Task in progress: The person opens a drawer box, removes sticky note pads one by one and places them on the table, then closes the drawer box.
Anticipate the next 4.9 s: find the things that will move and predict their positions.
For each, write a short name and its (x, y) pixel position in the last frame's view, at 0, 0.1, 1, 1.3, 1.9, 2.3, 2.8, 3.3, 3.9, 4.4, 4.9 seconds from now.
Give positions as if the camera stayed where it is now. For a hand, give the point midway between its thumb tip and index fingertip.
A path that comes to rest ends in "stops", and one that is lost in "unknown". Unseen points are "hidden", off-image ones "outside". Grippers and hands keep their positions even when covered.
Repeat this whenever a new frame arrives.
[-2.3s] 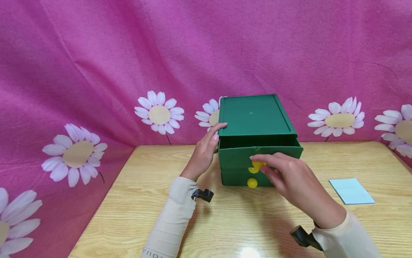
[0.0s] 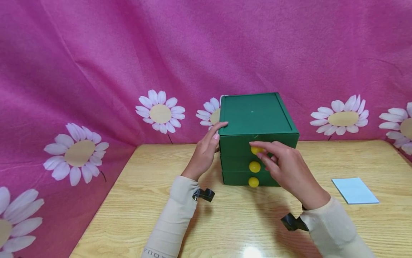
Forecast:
right hand: (254, 150) (254, 150) (254, 149) (254, 149) (255, 148) (262, 152) (259, 161) (255, 166) (252, 167) stops

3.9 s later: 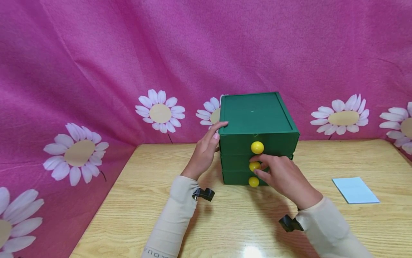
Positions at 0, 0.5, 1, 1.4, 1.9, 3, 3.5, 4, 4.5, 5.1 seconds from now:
green drawer with yellow knob: (256, 163) (256, 164) (256, 164) (256, 164) (257, 165) (257, 170) (258, 173) (258, 176) (259, 178) (259, 181)
right hand: (252, 167) (251, 167) (251, 167) (251, 168) (251, 169) (253, 175) (254, 179) (254, 182) (255, 185) (255, 190)

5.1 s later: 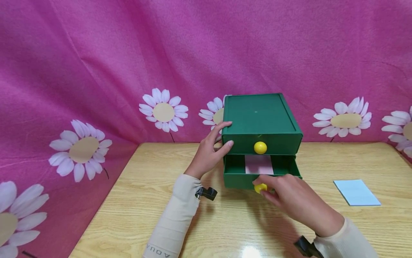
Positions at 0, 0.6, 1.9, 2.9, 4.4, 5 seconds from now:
green drawer with yellow knob: (262, 181) (263, 185) (264, 193) (265, 200) (267, 209) (267, 209)
right hand: (258, 190) (258, 193) (261, 204) (262, 211) (265, 223) (264, 220)

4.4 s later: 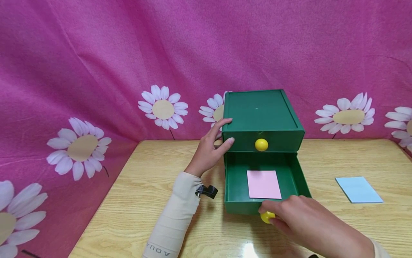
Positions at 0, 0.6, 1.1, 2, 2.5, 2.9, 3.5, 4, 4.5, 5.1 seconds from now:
pink sticky note pad: (263, 184) (263, 184) (263, 184) (263, 184) (263, 184) (260, 183) (259, 182) (255, 178) stops
right hand: (266, 221) (265, 219) (267, 197) (262, 178) (259, 181) (254, 179) (254, 178) (256, 177) (259, 178) (260, 178)

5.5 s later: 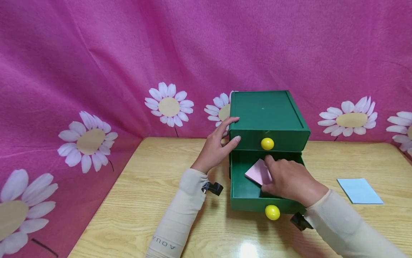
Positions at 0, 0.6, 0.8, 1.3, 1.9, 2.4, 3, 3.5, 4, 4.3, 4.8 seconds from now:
pink sticky note pad: (261, 173) (264, 171) (265, 169) (270, 165) (277, 167) (292, 168) (311, 171) (319, 172) (329, 170) (334, 171) (338, 174)
right hand: (265, 177) (268, 175) (270, 173) (275, 168) (281, 171) (296, 175) (312, 176) (318, 177) (328, 174) (333, 174) (339, 177)

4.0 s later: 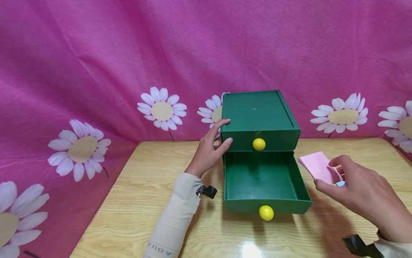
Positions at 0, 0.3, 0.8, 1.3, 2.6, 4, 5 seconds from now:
pink sticky note pad: (320, 168) (325, 169) (330, 171) (326, 174) (326, 183) (320, 184) (328, 185)
light blue sticky note pad: (341, 184) (341, 184) (341, 184) (341, 184) (341, 184) (355, 185) (360, 180)
right hand: (319, 172) (325, 172) (331, 175) (325, 179) (325, 190) (317, 193) (327, 193)

